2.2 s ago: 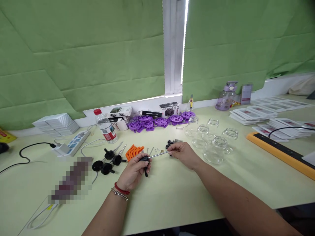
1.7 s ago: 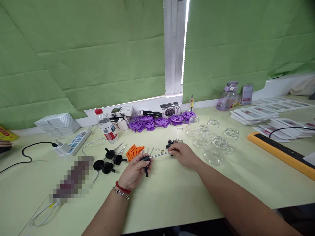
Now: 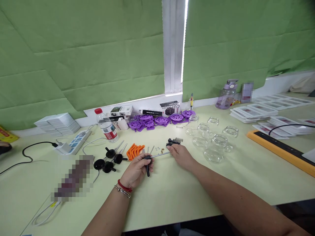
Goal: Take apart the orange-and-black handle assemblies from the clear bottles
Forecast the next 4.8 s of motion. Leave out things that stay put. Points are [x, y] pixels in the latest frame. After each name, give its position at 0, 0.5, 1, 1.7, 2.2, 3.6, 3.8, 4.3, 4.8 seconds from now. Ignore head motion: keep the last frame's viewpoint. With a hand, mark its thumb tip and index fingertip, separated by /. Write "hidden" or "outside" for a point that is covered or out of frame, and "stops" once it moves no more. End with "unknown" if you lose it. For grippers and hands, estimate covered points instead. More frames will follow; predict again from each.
black round handle with metal rod: [149, 158] [148, 158] [148, 157] [148, 157] [148, 157] [148, 131] stops
black round handle with metal rod: [119, 158] [119, 158] [119, 158] [119, 158] [119, 158] hidden hidden [118, 157] [125, 147]
left hand: [152, 160]/[152, 156] [150, 161]/[151, 156] [150, 160]/[150, 155] [150, 160]/[150, 155] [150, 159]/[150, 155] [120, 156]/[119, 156] [121, 156]/[120, 158] [117, 153]/[118, 154] [127, 147]/[124, 146]
right hand: [167, 146]/[175, 154] [168, 150]/[171, 155] [167, 151]/[168, 150] [168, 147]/[171, 154] [168, 148]/[170, 152] [162, 129]/[162, 131] [161, 131]/[162, 132] [157, 137]/[156, 135] [154, 149]/[151, 149]

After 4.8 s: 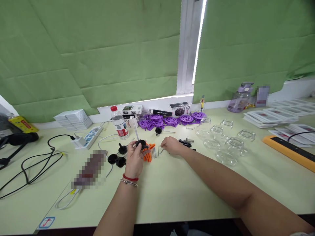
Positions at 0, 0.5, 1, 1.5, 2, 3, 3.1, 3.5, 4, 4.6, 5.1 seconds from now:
black round handle with metal rod: [140, 143] [139, 144] [144, 146] [147, 146] [155, 153] [158, 157] stops
left hand: [142, 143]/[138, 142] [142, 144]/[141, 140] [148, 148]/[146, 143] [150, 148]/[148, 144] [159, 154]/[160, 153] [163, 158]/[163, 158] stops
right hand: [164, 147]/[161, 148] [165, 150]/[161, 154] [176, 140]/[173, 141] [176, 148]/[174, 150] [181, 151]/[182, 149] [179, 153]/[180, 155] [180, 153]/[181, 156] [180, 152]/[183, 159] [180, 151]/[184, 158] [178, 155]/[180, 158] [179, 150]/[182, 159]

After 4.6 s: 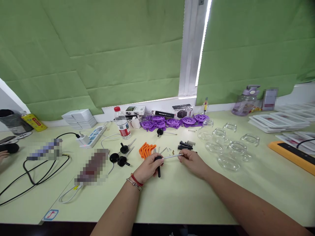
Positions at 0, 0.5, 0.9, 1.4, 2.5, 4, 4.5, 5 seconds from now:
black round handle with metal rod: [159, 159] [158, 159] [159, 159] [158, 158] [157, 157] [162, 135] stops
black round handle with metal rod: [123, 161] [123, 161] [123, 161] [123, 161] [123, 161] hidden [125, 160] [146, 152]
left hand: [164, 159]/[165, 160] [163, 158]/[164, 160] [164, 159]/[164, 161] [164, 159]/[164, 161] [163, 159]/[163, 158] [128, 159]/[130, 156] [129, 158]/[130, 158] [152, 153]/[153, 149]
right hand: [178, 157]/[180, 160] [180, 152]/[182, 161] [179, 153]/[182, 160] [180, 153]/[182, 160] [177, 157]/[174, 157] [162, 150]/[160, 151] [168, 147]/[164, 148] [175, 151]/[172, 151]

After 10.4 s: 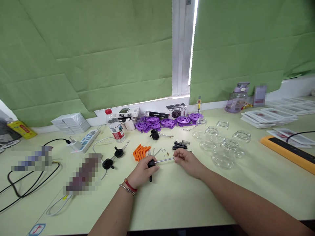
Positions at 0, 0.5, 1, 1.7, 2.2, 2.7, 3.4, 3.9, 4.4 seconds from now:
black round handle with metal rod: [153, 163] [153, 164] [153, 164] [153, 164] [150, 164] [152, 139] stops
black round handle with metal rod: [119, 153] [119, 153] [119, 153] [119, 153] [119, 153] [119, 153] [119, 148] [129, 151] [146, 159]
left hand: [159, 167]/[157, 165] [159, 167]/[157, 165] [159, 167]/[157, 165] [160, 168]/[158, 166] [157, 166]/[155, 158] [126, 150]/[115, 143] [125, 150]/[122, 144] [136, 149]/[128, 142] [154, 158]/[150, 156]
right hand: [174, 158]/[175, 158] [174, 158]/[174, 159] [174, 158]/[175, 160] [175, 160]/[176, 163] [173, 158]/[170, 160] [169, 137]/[167, 139] [167, 139]/[167, 141] [166, 154]/[168, 156] [175, 152]/[174, 149]

